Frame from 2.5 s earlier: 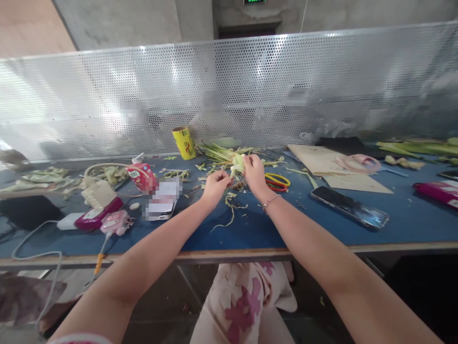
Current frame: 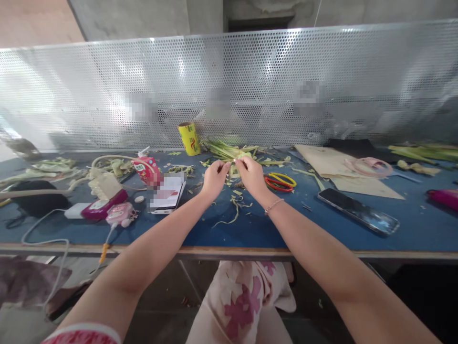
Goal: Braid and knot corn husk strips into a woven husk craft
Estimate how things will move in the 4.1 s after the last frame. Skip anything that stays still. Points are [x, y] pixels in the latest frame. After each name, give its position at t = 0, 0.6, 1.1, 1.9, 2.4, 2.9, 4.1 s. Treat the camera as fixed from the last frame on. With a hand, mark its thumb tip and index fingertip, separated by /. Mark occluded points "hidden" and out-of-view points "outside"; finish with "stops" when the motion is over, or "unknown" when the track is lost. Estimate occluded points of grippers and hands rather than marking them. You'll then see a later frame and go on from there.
left hand: [229, 163]/[226, 174] [227, 161]/[225, 165] [240, 169]/[234, 172] [235, 171]/[231, 173] [231, 175]/[229, 179] [231, 179]/[225, 185] [238, 172]/[244, 172]
right hand: [235, 160]/[239, 169] [241, 155]/[243, 165] [239, 156]/[242, 167] [238, 157]/[240, 166] [236, 160]/[238, 168] [228, 169]/[230, 173] [252, 152]/[249, 157]

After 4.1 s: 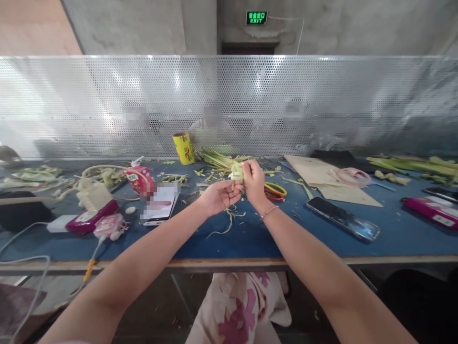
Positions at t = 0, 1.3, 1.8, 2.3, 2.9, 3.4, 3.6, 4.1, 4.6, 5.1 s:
left hand: [232, 183]/[238, 183] [221, 173]/[220, 179] [224, 174]/[222, 179] unknown
right hand: [245, 163]/[242, 169] [230, 170]/[230, 177] [239, 163]/[237, 171] [238, 164]/[235, 170] [231, 166]/[223, 181] [227, 172]/[228, 182] [225, 171]/[227, 183] [224, 168]/[224, 181] [226, 167]/[221, 174] [229, 168]/[225, 176]

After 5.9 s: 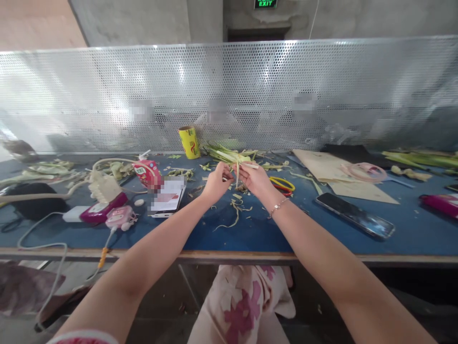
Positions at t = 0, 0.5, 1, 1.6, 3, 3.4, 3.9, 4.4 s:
left hand: [232, 181]/[232, 170] [237, 173]/[236, 175] [234, 169]/[229, 174] [230, 168]/[226, 173] [230, 166]/[225, 166] [229, 167]/[228, 168] [229, 169]/[229, 173] [235, 171]/[230, 174]
right hand: [239, 164]/[243, 163] [234, 167]/[240, 168] [230, 171]/[236, 172] [230, 170]/[228, 171] [230, 168]/[233, 171] [229, 169]/[231, 172] [238, 161]/[233, 164] [232, 166]/[224, 167]

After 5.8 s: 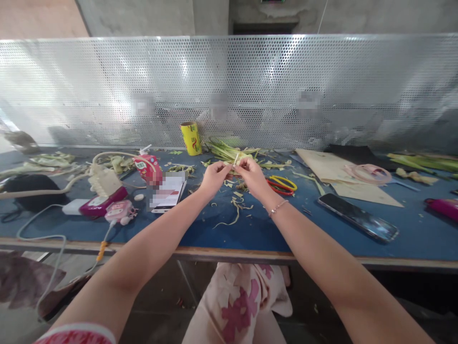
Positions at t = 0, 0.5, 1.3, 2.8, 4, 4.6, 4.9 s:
left hand: [235, 164]/[230, 171] [236, 171]/[232, 177] [232, 174]/[231, 172] [231, 171]/[231, 171] [238, 174]/[237, 172] [241, 180]/[246, 177] [234, 164]/[232, 172]
right hand: [232, 163]/[239, 166] [236, 160]/[231, 162] [232, 169]/[238, 174] [243, 156]/[242, 164] unknown

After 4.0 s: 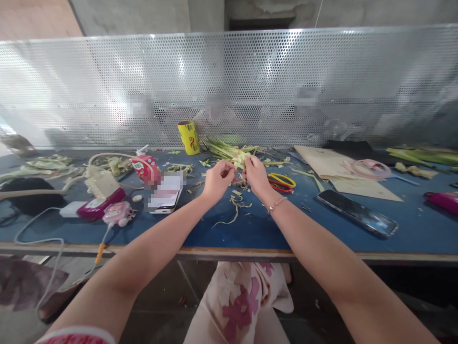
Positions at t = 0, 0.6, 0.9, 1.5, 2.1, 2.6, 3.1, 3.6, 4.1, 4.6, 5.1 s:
left hand: [236, 173]/[235, 170] [239, 178]/[244, 175] [231, 163]/[230, 171] [228, 163]/[225, 167] [219, 157]/[217, 163] [230, 159]/[226, 165] [222, 158]/[220, 163] [235, 161]/[229, 171] [226, 160]/[227, 170] [218, 158]/[219, 166] [230, 163]/[227, 169]

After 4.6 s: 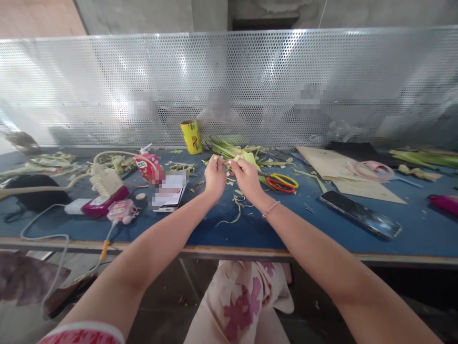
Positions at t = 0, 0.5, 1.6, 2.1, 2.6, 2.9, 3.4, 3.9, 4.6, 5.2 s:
left hand: [222, 157]/[223, 165] [233, 163]/[230, 169] [235, 165]/[233, 162] [234, 161]/[233, 164] [231, 167]/[224, 165] [238, 173]/[231, 169] [237, 173]/[242, 169] [239, 165]/[234, 171] [235, 162]/[229, 168] [237, 163]/[231, 169]
right hand: [230, 160]/[232, 173] [236, 157]/[232, 166] [238, 161]/[242, 166] [235, 164]/[241, 168] [239, 159]/[242, 160] [239, 159]/[243, 158] [239, 163]/[242, 154] [236, 164]/[237, 157] [237, 165]/[233, 168] [234, 166]/[234, 170]

